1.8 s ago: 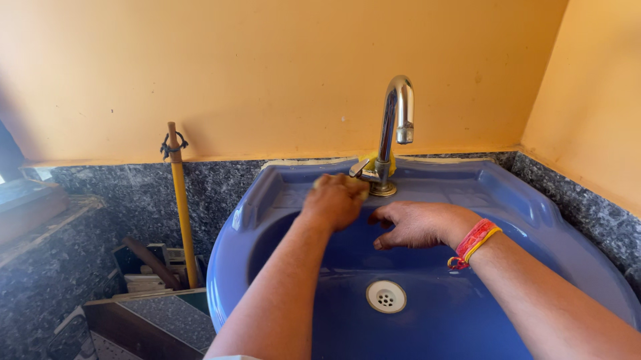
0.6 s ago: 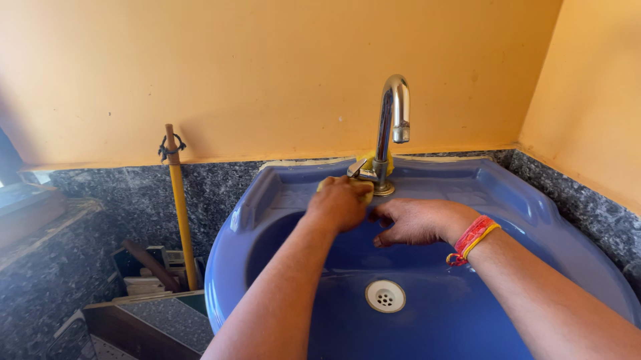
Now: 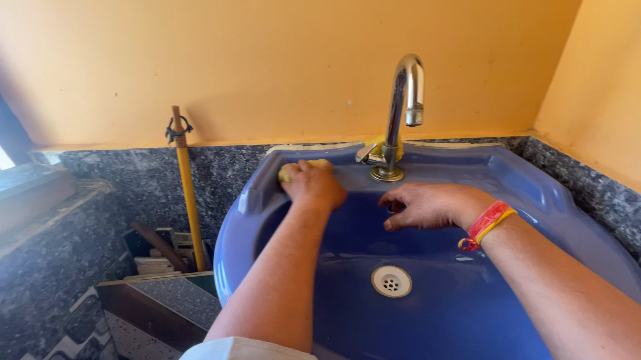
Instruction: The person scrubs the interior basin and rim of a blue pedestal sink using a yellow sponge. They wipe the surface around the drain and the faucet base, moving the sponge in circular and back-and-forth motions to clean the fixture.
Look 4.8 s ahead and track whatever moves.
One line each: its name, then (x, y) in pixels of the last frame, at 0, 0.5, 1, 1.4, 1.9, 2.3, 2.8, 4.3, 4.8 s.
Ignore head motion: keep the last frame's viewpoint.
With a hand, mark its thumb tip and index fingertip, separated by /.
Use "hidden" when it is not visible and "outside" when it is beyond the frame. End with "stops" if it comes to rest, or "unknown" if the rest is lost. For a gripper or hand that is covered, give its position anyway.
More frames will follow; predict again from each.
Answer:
yellow sponge: (303, 169) (342, 175) (325, 173) (317, 172) (297, 171) (299, 170) (315, 174) (307, 172) (339, 174)
left hand: (333, 187)/(329, 170) (360, 196)/(359, 176) (350, 190)/(352, 171) (347, 182)/(346, 170) (329, 191)/(321, 169) (329, 188)/(321, 170) (341, 198)/(340, 176) (345, 195)/(332, 168) (366, 202)/(358, 179)
right hand: (385, 227)/(383, 203) (382, 232)/(381, 211) (378, 230)/(378, 207) (386, 193)/(389, 176) (396, 215)/(416, 191) stops

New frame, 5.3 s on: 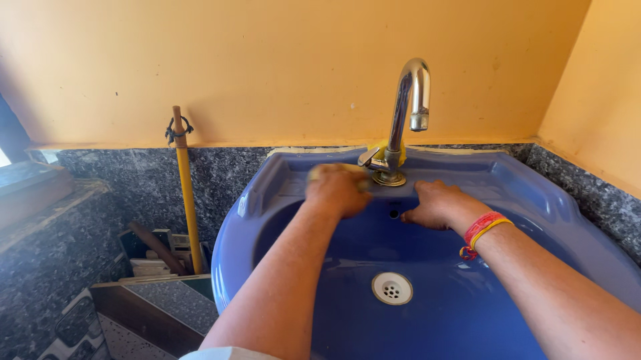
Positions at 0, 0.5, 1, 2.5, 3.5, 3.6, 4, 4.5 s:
yellow sponge: (338, 174) (307, 169) (346, 172) (312, 170) (337, 171) (357, 174) (351, 175) (319, 172)
left hand: (365, 199)/(360, 174) (342, 191)/(331, 171) (376, 201)/(368, 174) (349, 196)/(345, 172) (370, 202)/(363, 173) (379, 206)/(378, 176) (375, 186)/(374, 175) (352, 188)/(344, 171)

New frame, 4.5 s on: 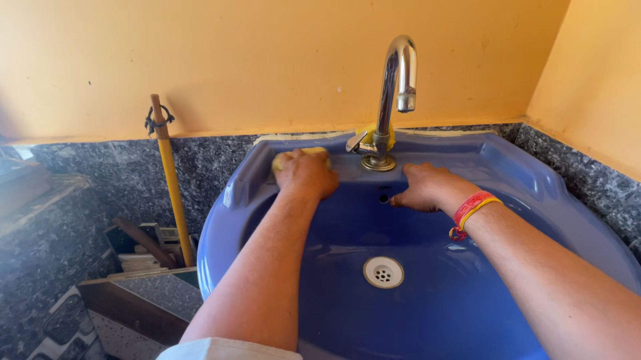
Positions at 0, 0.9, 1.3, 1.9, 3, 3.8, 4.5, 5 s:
yellow sponge: (301, 159) (375, 167) (377, 174) (409, 165) (365, 178) (395, 169) (426, 165) (455, 158)
left hand: (334, 174)/(327, 157) (373, 187)/(373, 173) (350, 170)/(350, 158) (341, 171)/(344, 157) (343, 188)/(341, 175) (337, 187)/(341, 173) (340, 190)/(347, 171) (356, 198)/(370, 176)
right hand: (390, 203)/(410, 180) (374, 181)/(363, 160) (395, 177)/(389, 168) (419, 176)/(416, 167) (382, 182)/(371, 169) (409, 183)/(413, 172) (422, 174)/(428, 165) (438, 169)/(444, 152)

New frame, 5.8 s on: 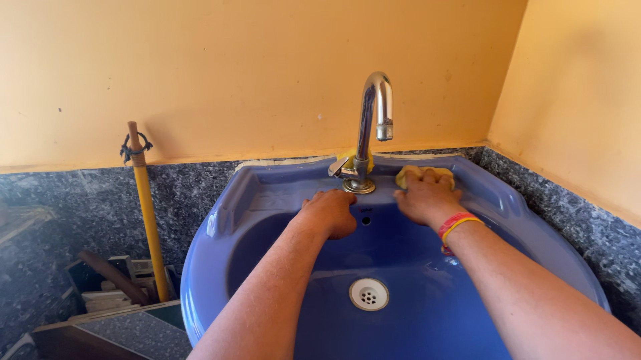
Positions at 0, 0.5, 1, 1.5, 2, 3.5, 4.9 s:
yellow sponge: (424, 177) (412, 177) (396, 177) (434, 177) (432, 179) (412, 188) (391, 194)
right hand: (397, 194)/(405, 176) (385, 192)/(396, 176) (382, 193)/(386, 179) (406, 191)/(411, 177) (396, 193)/(406, 183) (418, 200)/(403, 185) (402, 194)/(401, 187)

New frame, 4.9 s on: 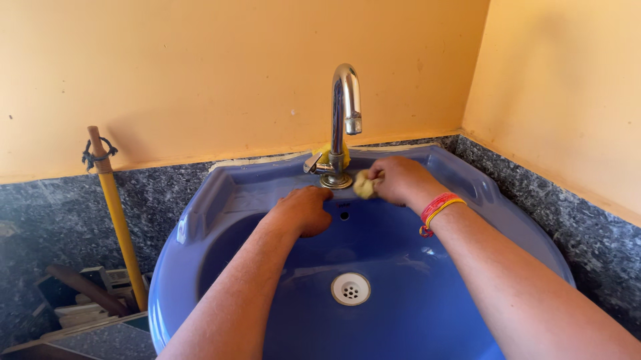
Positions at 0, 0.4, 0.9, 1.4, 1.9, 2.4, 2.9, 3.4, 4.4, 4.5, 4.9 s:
yellow sponge: (368, 184) (376, 179) (381, 165) (414, 165) (441, 185) (497, 214) (477, 240) (420, 201) (408, 249) (384, 236) (410, 252)
left hand: (318, 217)/(331, 195) (346, 221)/(349, 198) (366, 222)/(366, 201) (372, 225)/(374, 201) (379, 225)/(387, 201) (400, 226)/(406, 200) (388, 216)/(395, 196) (362, 208)/(366, 197) (363, 204)/(363, 191) (366, 204)/(362, 191) (359, 200)/(357, 186)
right hand: (379, 184)/(377, 177) (378, 187)/(370, 171) (378, 191)/(377, 162) (410, 178)/(417, 172) (461, 205)/(439, 189) (506, 238)/(487, 219) (502, 255)/(470, 251) (429, 226)/(426, 222) (423, 256)/(419, 257) (389, 251)/(376, 250) (425, 260)/(422, 260)

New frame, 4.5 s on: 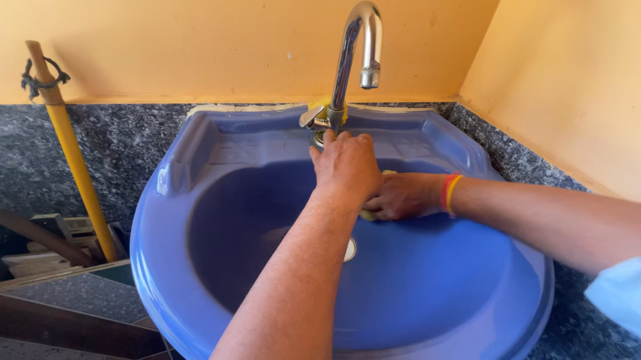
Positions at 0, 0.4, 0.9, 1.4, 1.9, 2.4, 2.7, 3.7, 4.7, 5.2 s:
yellow sponge: (377, 200) (399, 216) (411, 193) (460, 194) (433, 232) (428, 236) (376, 201) (470, 255) (439, 209) (464, 177)
left hand: (368, 166)/(363, 152) (361, 162)/(358, 146) (360, 160)/(356, 142) (363, 165)/(361, 152) (365, 165)/(361, 150) (366, 161)/(362, 148) (364, 163)/(359, 147) (356, 154)/(353, 138) (362, 159)/(358, 141) (367, 161)/(365, 149)
right hand: (380, 215)/(367, 214) (414, 224)/(409, 224) (427, 210)/(423, 206) (476, 204)/(459, 201) (453, 233)/(440, 240) (440, 237)/(429, 241) (386, 217)/(378, 213) (478, 253)/(458, 259) (458, 216)/(443, 219) (477, 188)/(460, 182)

